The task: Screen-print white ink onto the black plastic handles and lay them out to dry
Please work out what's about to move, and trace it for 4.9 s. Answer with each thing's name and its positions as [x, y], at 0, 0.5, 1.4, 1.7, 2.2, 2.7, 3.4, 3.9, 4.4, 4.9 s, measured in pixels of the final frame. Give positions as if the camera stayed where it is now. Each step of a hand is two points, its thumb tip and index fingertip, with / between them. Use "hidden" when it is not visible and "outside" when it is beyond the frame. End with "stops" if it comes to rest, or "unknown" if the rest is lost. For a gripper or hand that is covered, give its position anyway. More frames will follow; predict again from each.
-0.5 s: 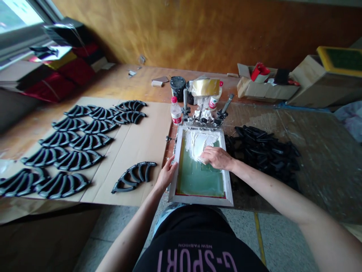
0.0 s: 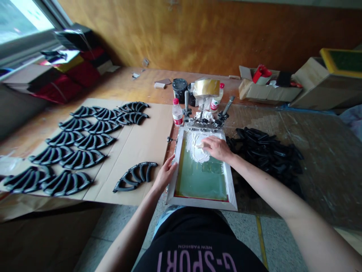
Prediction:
screen-printing frame with green mesh: [202, 167] [199, 151] [193, 118] stops
small ink-covered squeegee: [202, 147] [208, 117] stops
bunch of black plastic handles: [135, 175] [135, 175] [135, 175] [130, 181] [128, 167] [126, 165] [130, 136] [128, 127] [132, 132] [132, 132]
black plastic handle: [123, 188] [123, 188] [123, 188] [123, 188] [118, 170] [116, 167] [123, 135] hidden hidden hidden
black plastic handle: hidden [203, 155] [126, 198] [127, 194] [123, 173] [123, 172] [130, 139] hidden hidden hidden
black plastic handle: hidden hidden hidden hidden hidden hidden hidden hidden [245, 175] [221, 155]

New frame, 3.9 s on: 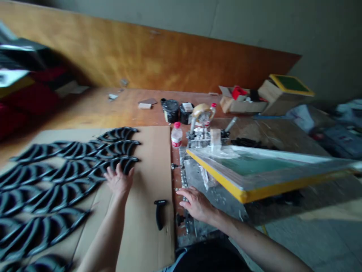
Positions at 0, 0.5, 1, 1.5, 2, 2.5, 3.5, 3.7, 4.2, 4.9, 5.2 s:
screen-printing frame with green mesh: [255, 166] [255, 166] [255, 166] [255, 166] [240, 196] [222, 192] [228, 161] [229, 155] [209, 152] [224, 147] [230, 184]
small ink-covered squeegee: [215, 139] [215, 139] [215, 139] [215, 139] [215, 139] [227, 183] [248, 148] stops
bunch of black plastic handles: [123, 164] [133, 171] stops
black plastic handle: hidden [263, 188] [250, 178] [230, 181] hidden hidden hidden [226, 178] [165, 211] [165, 219] [165, 223]
black plastic handle: hidden hidden hidden hidden hidden hidden hidden hidden [245, 182] [215, 176] hidden
left hand: [133, 168]/[119, 165] [157, 191]/[148, 189] [176, 193]/[170, 188] [190, 174]/[184, 169] [203, 192]/[201, 189] [201, 196]/[191, 187] unknown
right hand: [181, 203]/[176, 195] [259, 189]/[257, 184] [241, 178]/[238, 173] [219, 182]/[215, 173] [242, 159]/[239, 154] [223, 174]/[219, 176] [242, 150]/[239, 149] [225, 176]/[222, 170] [241, 183]/[240, 183] [219, 179]/[214, 177] unknown

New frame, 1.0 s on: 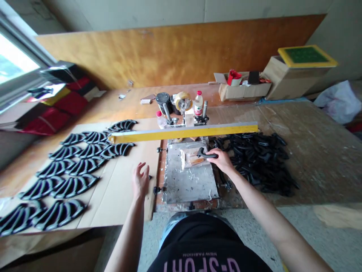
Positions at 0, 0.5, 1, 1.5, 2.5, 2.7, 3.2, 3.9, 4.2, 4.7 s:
screen-printing frame with green mesh: [187, 132] [187, 132] [190, 169] [191, 170] [196, 143] [198, 138] [187, 137] [192, 130] [193, 162] [192, 170]
small ink-covered squeegee: [189, 121] [189, 121] [189, 121] [187, 160] [184, 123] [184, 123] [184, 123] [184, 123] [184, 123] [184, 145]
black plastic handle: [206, 155] [187, 157] hidden hidden hidden [189, 157] [136, 177] [134, 183] stops
black plastic handle: hidden hidden hidden hidden hidden hidden [219, 164] [187, 158] hidden hidden
left hand: [147, 166]/[147, 163] [145, 147]/[147, 145] [156, 162]/[163, 163] [168, 170]/[166, 165] unknown
right hand: [209, 159]/[206, 154] [188, 162]/[186, 154] [215, 142]/[214, 138] [191, 155]/[189, 156] [214, 133]/[213, 133] [198, 157]/[196, 152] [215, 165]/[215, 166] [191, 159]/[188, 159] unknown

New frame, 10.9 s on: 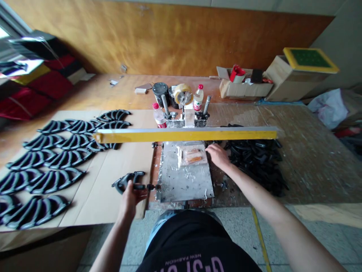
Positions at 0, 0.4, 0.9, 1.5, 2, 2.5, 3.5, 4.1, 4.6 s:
screen-printing frame with green mesh: [189, 134] [189, 134] [189, 134] [187, 159] [187, 169] [185, 170] [195, 129] stops
small ink-covered squeegee: [189, 117] [189, 117] [189, 117] [189, 117] [184, 140] [178, 156] [180, 120] stops
black plastic handle: [128, 185] [112, 192] stops
black plastic handle: hidden [226, 144] [184, 159] hidden hidden hidden [183, 155] [105, 210] [88, 217]
black plastic handle: hidden hidden hidden hidden hidden hidden hidden [233, 149] [187, 154]
left hand: [134, 183]/[142, 186] [117, 193]/[119, 206] [141, 149]/[146, 155] [139, 149]/[153, 146] [163, 171]/[162, 164] [163, 171]/[162, 166] [163, 151]/[169, 151] [110, 203]/[117, 210] [128, 159]/[133, 167]
right hand: [209, 154]/[204, 154] [228, 145]/[224, 145] [184, 151]/[181, 152] [201, 160]/[197, 158] [188, 140]/[187, 137] [190, 155]/[186, 156] [191, 158]/[191, 155] [233, 151]/[233, 149] [191, 157]/[189, 155]

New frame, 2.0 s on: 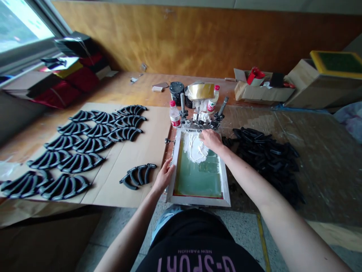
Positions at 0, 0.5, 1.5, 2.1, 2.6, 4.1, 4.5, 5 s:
screen-printing frame with green mesh: [199, 166] [198, 167] [212, 128] [212, 128] [212, 128] [203, 165] [198, 166] [198, 168]
small ink-covered squeegee: [202, 137] [197, 151] [205, 117] [205, 117] [205, 117] [205, 117] [197, 138] [193, 156]
black plastic handle: hidden hidden [199, 152] [123, 194] [120, 193] stops
black plastic handle: hidden hidden hidden [245, 153] [199, 153] hidden hidden hidden
left hand: [176, 166]/[174, 159] [175, 166]/[174, 161] [179, 146]/[184, 147] [124, 189]/[130, 197] [145, 151]/[148, 159] [167, 153]/[174, 153] [176, 165]/[173, 158] [175, 165]/[174, 159]
right hand: [201, 139]/[200, 135] [202, 154]/[198, 154] [202, 157]/[202, 153] [245, 154]/[245, 153] [203, 156]/[200, 154] [228, 144]/[226, 138] [201, 140]/[199, 138] [203, 154]/[198, 155]

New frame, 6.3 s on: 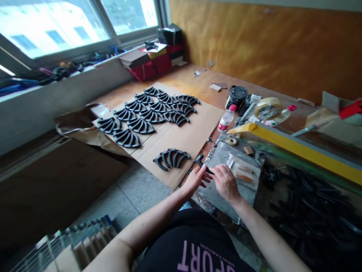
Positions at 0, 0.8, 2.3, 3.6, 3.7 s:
black plastic handle: [177, 157] [170, 151] [171, 149] stops
black plastic handle: [165, 159] [165, 159] [163, 149] [166, 147] [166, 147]
black plastic handle: [159, 163] [153, 165] [156, 147] [158, 144] [159, 144]
black plastic handle: [203, 165] [148, 166] [151, 148] [153, 144] [153, 145]
left hand: [205, 164]/[208, 173] [154, 167]/[155, 175] [160, 155]/[161, 152] [169, 159]/[166, 151] [169, 159]/[167, 150]
right hand: [212, 173]/[209, 168] [172, 159]/[175, 156] [169, 161]/[170, 155] stops

